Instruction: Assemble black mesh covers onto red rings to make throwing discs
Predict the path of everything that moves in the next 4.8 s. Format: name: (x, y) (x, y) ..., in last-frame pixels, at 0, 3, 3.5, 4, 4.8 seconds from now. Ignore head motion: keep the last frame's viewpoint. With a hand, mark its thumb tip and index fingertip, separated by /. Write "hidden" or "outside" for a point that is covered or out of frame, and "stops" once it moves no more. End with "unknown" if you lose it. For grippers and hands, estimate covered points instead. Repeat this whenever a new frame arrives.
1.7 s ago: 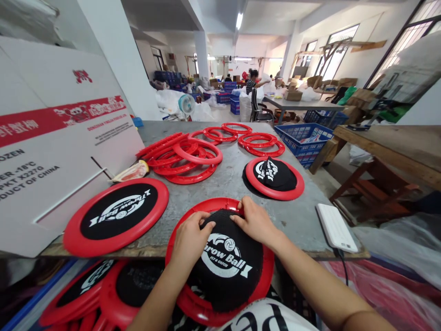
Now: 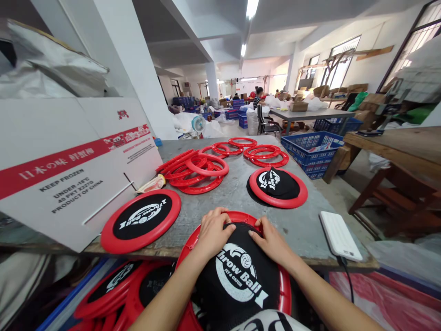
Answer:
red ring with black mesh cover: (233, 274) (229, 256) (235, 263) (224, 265) (225, 260)
left hand: (231, 226)/(230, 229) (230, 227)/(229, 228) (232, 226)/(231, 227) (220, 225)/(218, 227) (220, 225)/(219, 227)

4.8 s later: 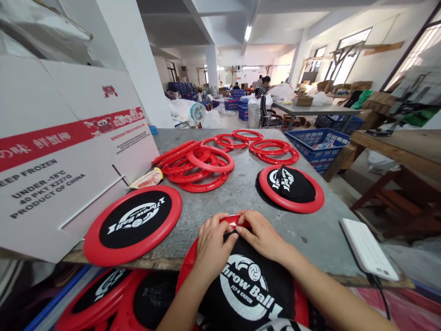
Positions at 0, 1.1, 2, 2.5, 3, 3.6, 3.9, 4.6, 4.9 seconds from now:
red ring with black mesh cover: (243, 280) (241, 283) (242, 290) (242, 288) (244, 288) (248, 294) (248, 291) (247, 292) (252, 294)
left hand: (232, 234)/(232, 236) (231, 235)/(231, 239) (232, 234)/(232, 239) (232, 231)/(232, 238) (233, 230)/(233, 237) (233, 226)/(235, 232) (238, 225)/(238, 231) (240, 231)/(240, 236) (245, 233)/(245, 238)
right hand: (236, 228)/(239, 229) (238, 230)/(241, 229) (245, 233)/(244, 234) (244, 231)/(245, 233) (245, 227)/(249, 232) (248, 223)/(250, 229) (248, 222)/(251, 227) (251, 227)/(254, 231) (256, 231)/(258, 235)

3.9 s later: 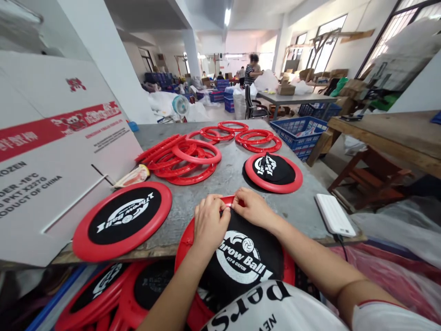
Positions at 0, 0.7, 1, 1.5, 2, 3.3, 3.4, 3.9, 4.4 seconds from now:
left hand: (225, 207)/(225, 212) (226, 211)/(227, 215) (230, 212)/(231, 216) (232, 208)/(231, 213) (230, 206)/(231, 212) (223, 209)/(225, 214) (223, 208)/(225, 213) (223, 209)/(224, 213) (225, 217)/(224, 220)

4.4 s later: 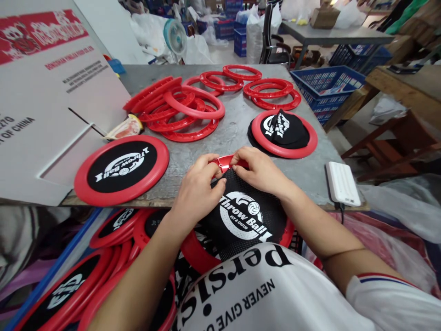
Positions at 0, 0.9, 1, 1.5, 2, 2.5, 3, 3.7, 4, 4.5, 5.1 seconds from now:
left hand: (221, 178)/(220, 181) (223, 177)/(223, 183) (223, 176)/(223, 180) (220, 172)/(221, 178) (217, 171)/(219, 177) (218, 173)/(218, 179) (219, 174)/(219, 179) (213, 186)/(219, 180) (219, 185)/(223, 178) (223, 179)/(223, 183) (219, 176)/(220, 180)
right hand: (237, 166)/(233, 167) (230, 173)/(233, 174) (231, 172)/(234, 174) (229, 168)/(234, 173) (229, 166)/(234, 172) (228, 168)/(233, 172) (229, 166)/(232, 172) (234, 173)/(230, 170) (229, 174)/(229, 175) (228, 174)/(231, 175) (229, 170)/(232, 174)

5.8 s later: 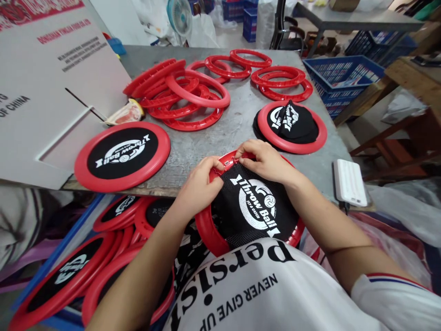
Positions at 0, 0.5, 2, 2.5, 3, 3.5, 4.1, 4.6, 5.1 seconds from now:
red ring with black mesh cover: (249, 206) (252, 205) (252, 207) (255, 204) (231, 201) (236, 203) stops
left hand: (217, 178)/(224, 170) (225, 174)/(228, 173) (225, 172)/(226, 173) (221, 179)/(223, 176) (204, 155)/(206, 157) (207, 178)/(213, 178) (218, 183)/(218, 184) (223, 185)/(225, 176) (221, 180)/(222, 161)
right hand: (241, 159)/(237, 160) (235, 167)/(234, 168) (234, 164)/(237, 168) (249, 156)/(239, 157) (240, 147)/(240, 145) (251, 155)/(254, 156) (252, 159)/(252, 159) stops

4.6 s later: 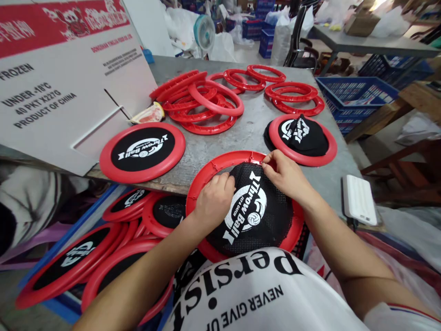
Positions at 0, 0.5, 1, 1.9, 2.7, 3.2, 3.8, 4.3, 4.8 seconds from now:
left hand: (233, 187)/(234, 180) (231, 182)/(234, 164) (226, 169)/(225, 173) (228, 166)/(223, 171) (226, 164)/(222, 168) (226, 162)/(222, 166) (224, 162)/(222, 165) (233, 163)/(230, 167) (231, 173)/(226, 174)
right hand: (264, 165)/(265, 165) (264, 166)/(265, 165) (262, 166)/(264, 165) (245, 164)/(244, 165) (243, 160)/(243, 163) (242, 158)/(243, 161) (241, 158)/(243, 161) (237, 165)/(235, 165) (239, 166)/(240, 168)

